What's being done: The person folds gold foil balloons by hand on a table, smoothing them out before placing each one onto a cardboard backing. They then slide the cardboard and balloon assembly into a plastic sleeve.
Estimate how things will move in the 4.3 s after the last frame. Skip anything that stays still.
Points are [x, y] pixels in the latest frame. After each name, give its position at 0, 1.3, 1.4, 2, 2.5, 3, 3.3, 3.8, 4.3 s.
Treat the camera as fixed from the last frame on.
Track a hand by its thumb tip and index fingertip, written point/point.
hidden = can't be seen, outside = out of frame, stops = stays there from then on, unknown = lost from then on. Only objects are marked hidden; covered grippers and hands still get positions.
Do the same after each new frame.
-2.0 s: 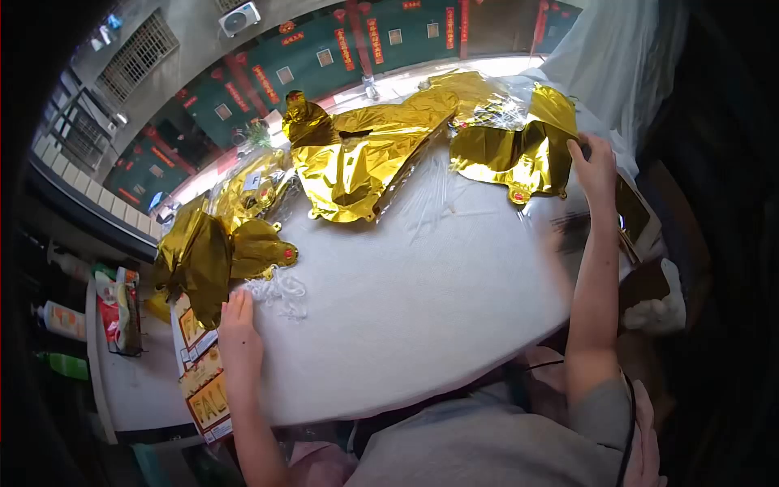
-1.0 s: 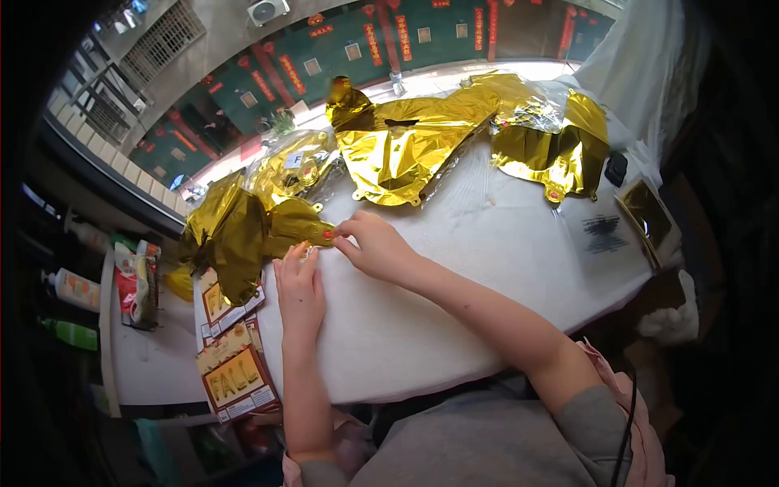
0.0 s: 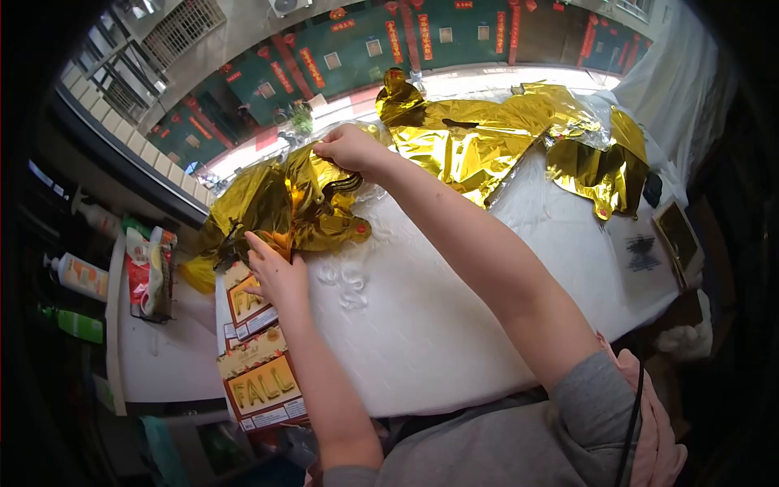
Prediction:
gold foil letter A balloon: [463, 141] [463, 142] [462, 142] [455, 96] [565, 22] [568, 246] [492, 357] [500, 376] [495, 387]
left hand: [292, 260]/[246, 232] [422, 231]/[399, 194] [449, 221]/[433, 189] [470, 203]/[456, 173] [471, 204]/[457, 171] [468, 197]/[459, 176] [430, 190]/[498, 224] [443, 390]/[459, 341] [388, 386]/[401, 342]
right hand: [307, 150]/[316, 159] [461, 201]/[462, 201] [459, 190]/[461, 186] [522, 73]/[512, 79] [675, 31]/[660, 13] [723, 342]/[701, 345] [606, 393]/[606, 387] [594, 436]/[604, 439] [581, 416]/[596, 417]

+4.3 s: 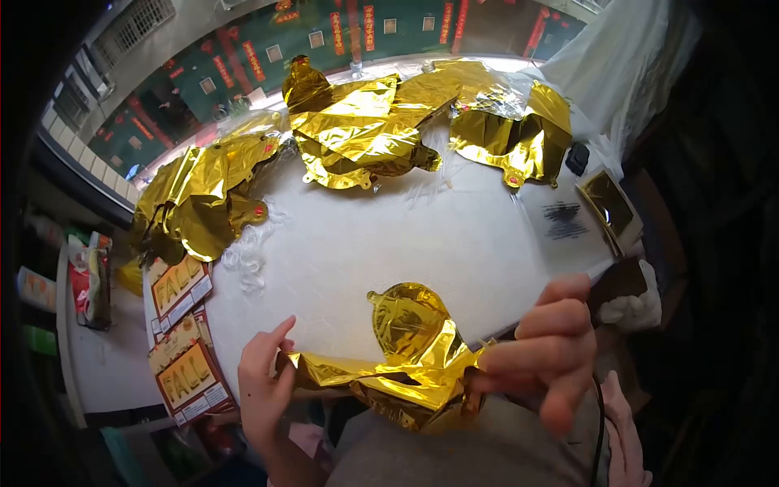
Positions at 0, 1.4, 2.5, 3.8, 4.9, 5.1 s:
gold foil letter A balloon: [402, 365] [436, 273] stops
gold foil letter L balloon: [521, 138] [521, 138] [536, 135] [537, 137] [540, 119] [579, 102]
left hand: [286, 366]/[290, 320] [287, 273]/[283, 244] [378, 153]/[392, 120] [465, 176]/[471, 150] [513, 197]/[508, 171] [513, 197]/[507, 171]
right hand: [460, 395]/[464, 397] [510, 189]/[510, 183] [524, 167]/[520, 163] [514, 162]/[519, 170] [576, 111]/[569, 120] [633, 96]/[627, 95]

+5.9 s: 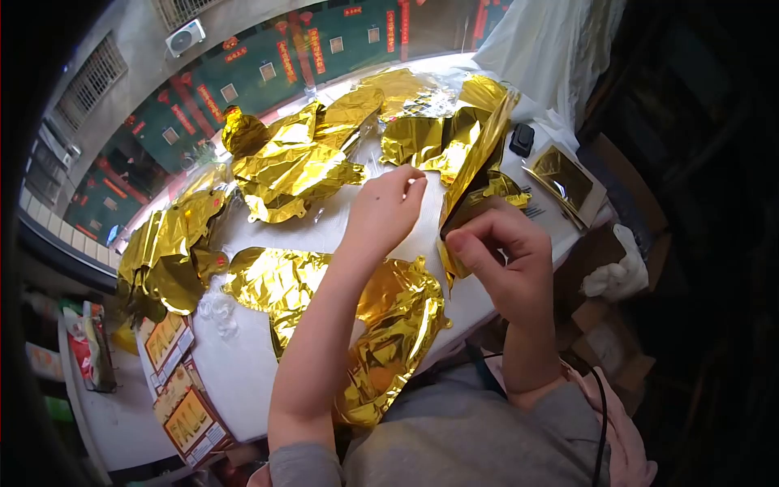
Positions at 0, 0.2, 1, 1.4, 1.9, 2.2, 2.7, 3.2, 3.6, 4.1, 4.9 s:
gold foil letter L balloon: [477, 177] [364, 273] [366, 361] [371, 356] [327, 355] [336, 359] [359, 346] [354, 327] [351, 326] [357, 324] [339, 330]
left hand: [425, 179]/[420, 177] [257, 287]/[312, 266] [286, 346]/[282, 330] [324, 347]/[314, 322] [254, 349]/[238, 322] [239, 314]/[229, 293] [236, 332]/[216, 300] [346, 369]/[335, 331] [353, 369]/[345, 335] [360, 370]/[348, 331] [282, 351]/[274, 320]
right hand: [449, 240]/[453, 247] [342, 355]/[358, 349] outside [483, 313]/[477, 301] [480, 383]/[487, 365] [446, 365]/[440, 350] [480, 315]/[478, 313] [450, 299]/[453, 296] [446, 297]/[451, 294] [449, 298]/[439, 284] [450, 301]/[441, 290]

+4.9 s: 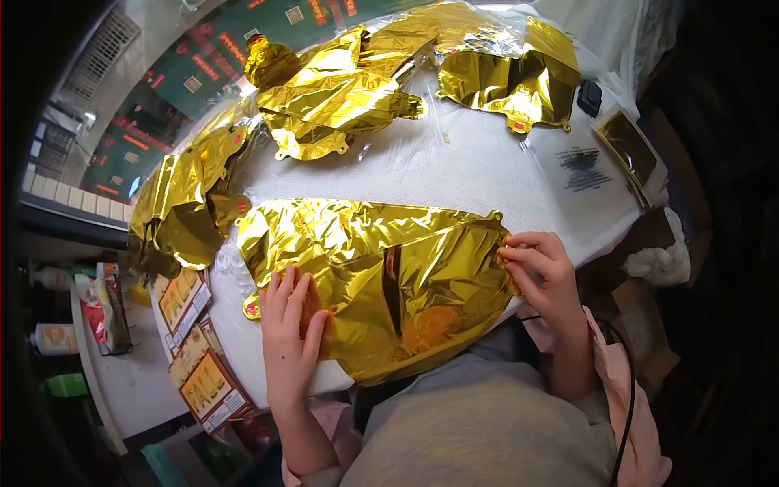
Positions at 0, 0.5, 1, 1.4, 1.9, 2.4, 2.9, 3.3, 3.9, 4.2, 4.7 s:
gold foil letter L balloon: [383, 292] [381, 291] [387, 284] [414, 265] [403, 277] [402, 274] [418, 272] stops
left hand: [312, 313]/[304, 277] [243, 278]/[245, 235] [407, 348]/[416, 318] [434, 335]/[446, 296] [303, 250]/[296, 210] [241, 232]/[235, 210] [342, 294]/[335, 258] [344, 296]/[333, 261] [341, 289]/[316, 253] stops
right hand: [513, 266]/[505, 253] [515, 265]/[507, 254] [499, 234]/[486, 202] [530, 210]/[531, 208] [520, 255]/[516, 239] [517, 269]/[513, 250] [549, 256]/[535, 236] [541, 250]/[532, 231] [547, 248]/[535, 232] stops

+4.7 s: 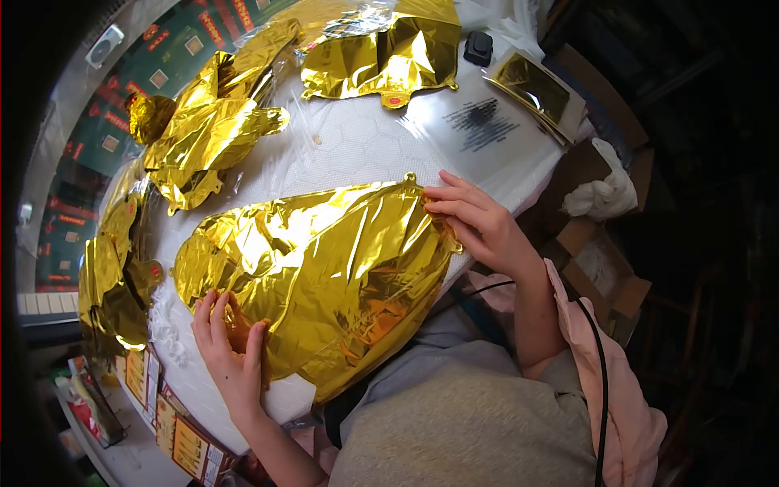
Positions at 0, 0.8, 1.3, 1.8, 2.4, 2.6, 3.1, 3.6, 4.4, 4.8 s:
gold foil letter L balloon: [324, 286] [323, 288] [321, 288] [306, 298] [306, 298] [306, 298] [306, 298] [306, 298] [306, 298] hidden
gold foil letter F balloon: [114, 278] [114, 278] [114, 278] [114, 278] [112, 281] [110, 271] [80, 296] [513, 260] [313, 268] [300, 270]
left hand: [258, 325]/[225, 298] [261, 326]/[225, 300] [259, 327]/[222, 300] [197, 341]/[176, 323] [133, 326]/[119, 336] [116, 322]/[106, 332] unknown

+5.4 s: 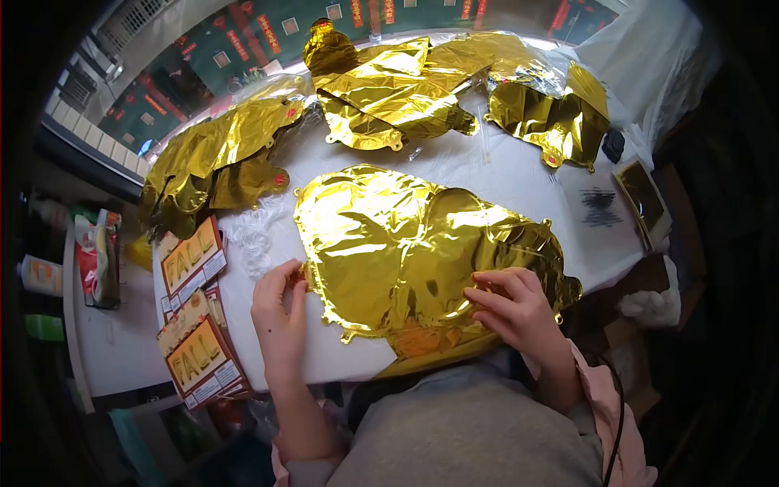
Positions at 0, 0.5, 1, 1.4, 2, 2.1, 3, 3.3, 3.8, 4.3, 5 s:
gold foil letter F balloon: [420, 256] [409, 256] [410, 254] [418, 253] [455, 253] [458, 252] [469, 253] [467, 255] [436, 254] [414, 254] [385, 258]
left hand: [298, 286]/[295, 267] [298, 284]/[298, 271] [298, 284]/[301, 272] [328, 304]/[324, 278] [382, 318]/[372, 275] stops
right hand: [481, 317]/[472, 293] [493, 304]/[480, 290] [495, 302]/[479, 289] [497, 304]/[481, 289] [534, 283]/[529, 270] [561, 272]/[558, 261] [563, 257]/[571, 237] [566, 259]/[573, 236] [565, 260]/[561, 246] [567, 259]/[560, 241] [338, 199]/[323, 177]

